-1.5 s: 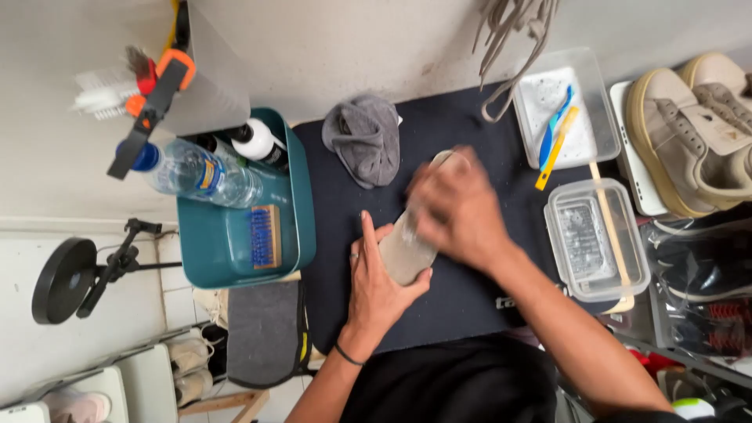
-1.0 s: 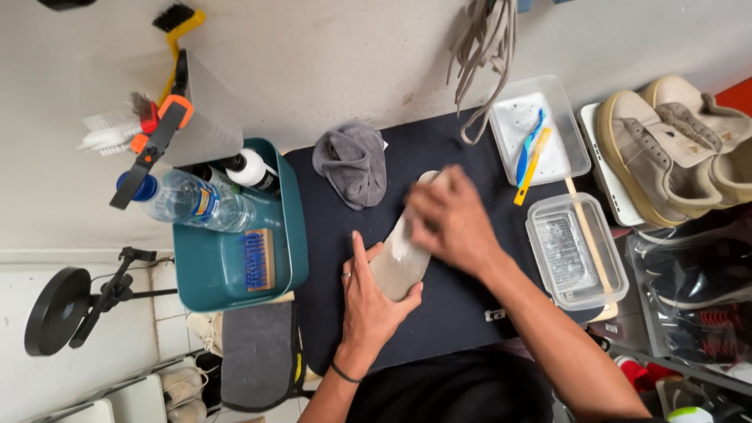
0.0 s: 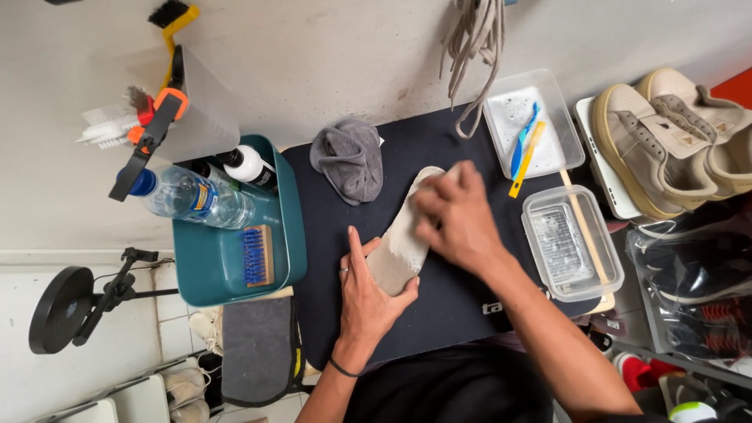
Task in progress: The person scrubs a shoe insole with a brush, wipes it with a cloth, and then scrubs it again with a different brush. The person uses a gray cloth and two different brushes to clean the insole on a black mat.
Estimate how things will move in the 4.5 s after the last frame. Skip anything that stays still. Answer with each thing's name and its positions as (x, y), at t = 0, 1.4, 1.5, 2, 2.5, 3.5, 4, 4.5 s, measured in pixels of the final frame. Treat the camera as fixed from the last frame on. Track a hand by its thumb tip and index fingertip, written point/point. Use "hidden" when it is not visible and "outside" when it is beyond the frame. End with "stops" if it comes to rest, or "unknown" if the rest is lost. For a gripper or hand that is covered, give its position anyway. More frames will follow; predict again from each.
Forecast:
beige shoe insole: (407, 235) (408, 222) (404, 235) (410, 227) (406, 234) (399, 239) (415, 219) (399, 233)
wooden brush with cream bristles: (439, 197) (392, 224) (424, 185) (410, 247) (454, 183) (430, 190) (494, 181) (527, 99)
left hand: (414, 283)/(349, 227) (410, 281)/(343, 230) (411, 281)/(344, 231) (418, 278)/(345, 231) (412, 282)/(344, 230) (412, 285)/(345, 233) (431, 242)/(387, 191) (506, 160)/(505, 129)
right hand: (418, 222)/(415, 204) (381, 249)/(370, 244) (406, 193)/(402, 190) (402, 281)/(393, 273) (428, 206)/(424, 189) (407, 217)/(400, 194) (520, 155)/(484, 169) (527, 89)/(542, 91)

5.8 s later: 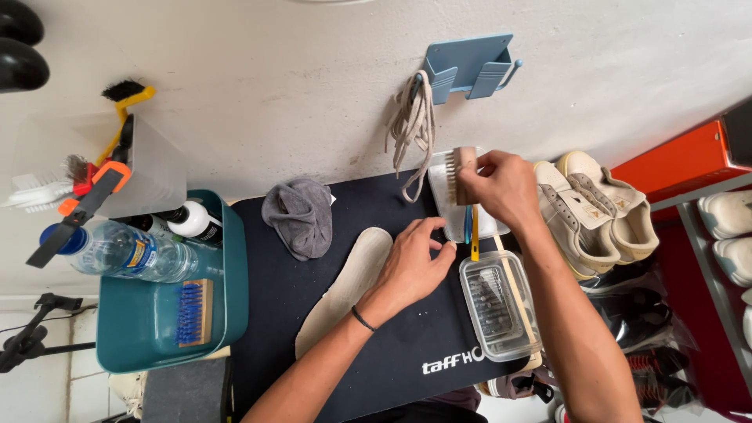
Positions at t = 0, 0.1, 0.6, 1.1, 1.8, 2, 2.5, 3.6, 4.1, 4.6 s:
wooden brush with cream bristles: (462, 175) (487, 161) (501, 159) (478, 172) (484, 168) (488, 168) (476, 177) (378, 202) (378, 203) (381, 208)
left hand: (448, 244)/(440, 223) (446, 239)/(438, 219) (438, 237)/(429, 215) (445, 237)/(445, 226) (468, 235)/(454, 242) (471, 243)/(454, 250) (470, 254)/(449, 268) (310, 250)/(294, 228) (284, 220)/(276, 215) (258, 220)/(268, 205)
right hand: (461, 171)/(475, 170) (488, 159)/(504, 157) (503, 166)/(521, 165) (479, 177)/(499, 177) (483, 178)/(503, 179) (487, 175)/(506, 177) (477, 187)/(497, 184) (374, 220)/(395, 208) (378, 221)/(394, 191) (304, 233)/(314, 189)

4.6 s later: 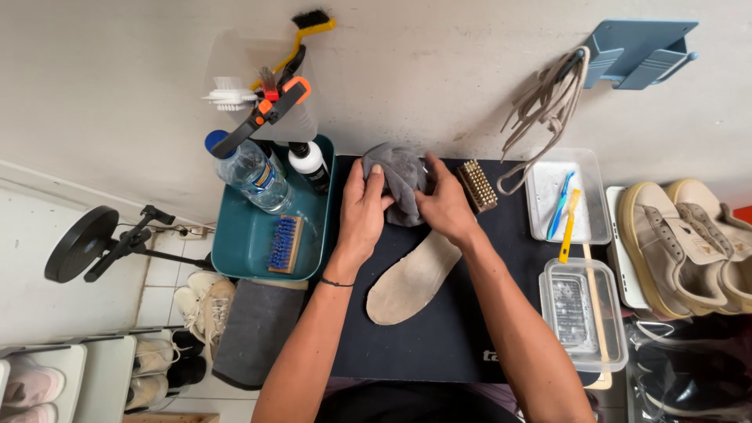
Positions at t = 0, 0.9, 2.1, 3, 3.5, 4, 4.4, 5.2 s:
gray cloth: (396, 181) (449, 217) (443, 221) (440, 287) (451, 326) (457, 300) (454, 282) (424, 315)
left hand: (380, 165)/(386, 156) (438, 218)/(415, 174) (408, 211)/(420, 230) (369, 284)/(370, 274) (355, 331)/(348, 300) (341, 318)/(358, 292) (340, 250)/(352, 249) (414, 292)/(426, 274)
right hand: (410, 190)/(426, 151) (500, 165)/(470, 154) (512, 168)/(475, 116) (538, 287)/(544, 255) (571, 328)/(570, 294) (569, 327)/(576, 299) (578, 261)/(570, 274) (443, 323)/(433, 269)

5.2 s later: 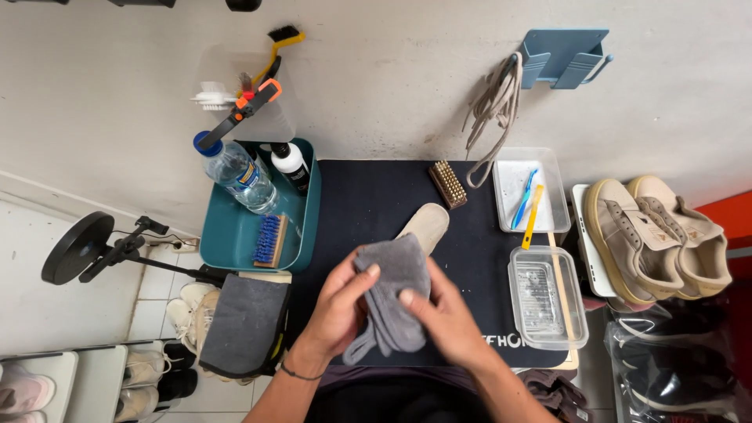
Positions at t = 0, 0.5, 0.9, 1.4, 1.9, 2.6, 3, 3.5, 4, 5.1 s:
beige shoe insole: (423, 230) (423, 230) (391, 236) (392, 231) (393, 226) (404, 226) (407, 225) (409, 229) (402, 222) (396, 235)
gray cloth: (391, 294) (416, 327) (440, 257) (397, 264) (426, 228) (437, 238) (430, 252) (407, 275) (392, 256) (448, 234)
left hand: (377, 268)/(390, 254) (394, 308)/(395, 275) (398, 296)/(377, 243) (389, 300)/(378, 254) (395, 300)/(376, 252) (398, 300)/(378, 252) (399, 298)/(379, 252) (397, 299)/(378, 252) (393, 300)/(363, 242) (397, 301)/(366, 248)
right hand: (402, 292)/(397, 251) (423, 306)/(404, 295) (435, 262)/(443, 240) (386, 275)/(393, 277) (421, 231)/(427, 233) (431, 242)/(437, 229) (413, 260)/(423, 241) (408, 285)/(398, 271) (384, 259)/(387, 258) (442, 230)/(450, 221)

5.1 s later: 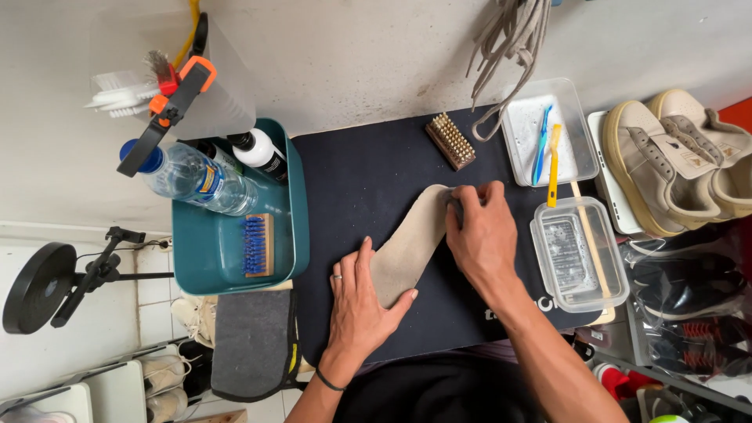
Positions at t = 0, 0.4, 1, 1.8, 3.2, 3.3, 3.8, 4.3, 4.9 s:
gray cloth: (461, 209) (441, 224) (409, 262) (432, 226) (414, 222) (421, 207) (435, 203) (416, 270) (434, 212)
left hand: (413, 293)/(367, 240) (413, 294)/(369, 240) (407, 292)/(381, 245) (410, 292)/(378, 245) (414, 293)/(384, 242) stops
right hand: (453, 205)/(461, 193) (410, 233)/(454, 204) (408, 283)/(401, 241) (429, 233)/(427, 214) (407, 234)/(415, 212) (417, 207)/(426, 201) (430, 216)/(442, 195) (404, 286)/(410, 259) (423, 228)/(422, 208)

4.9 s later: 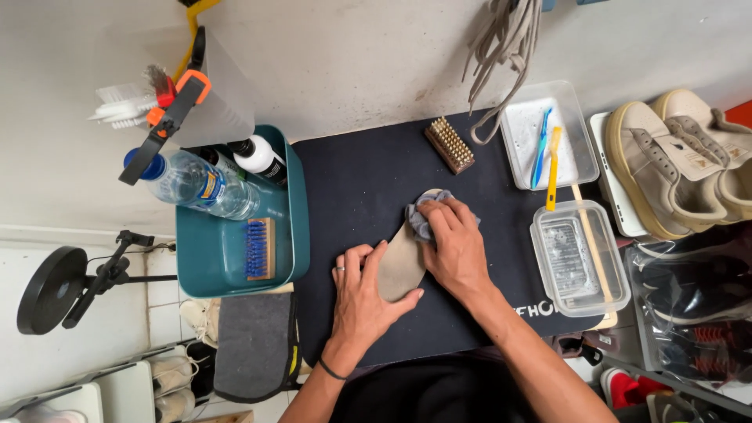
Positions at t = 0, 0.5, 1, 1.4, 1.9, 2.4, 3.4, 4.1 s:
beige shoe insole: (405, 249) (420, 236) (404, 249) (418, 236) (407, 247) (408, 244) (412, 271) (418, 233)
gray cloth: (432, 216) (419, 265) (423, 216) (402, 275) (432, 202) (438, 240) (409, 195) (409, 195)
left hand: (419, 295)/(384, 243) (413, 299)/(378, 237) (419, 293)/(373, 233) (395, 287)/(375, 234) (418, 292)/(380, 240) (417, 292)/(380, 241) (396, 305)/(389, 228) (419, 277)/(416, 272)
right hand: (422, 231)/(420, 212) (411, 282)/(405, 269) (418, 224)/(422, 215) (394, 284)/(395, 278) (434, 216)/(427, 198) (430, 253)/(439, 238) (425, 225)/(430, 209) (426, 302)/(428, 266)

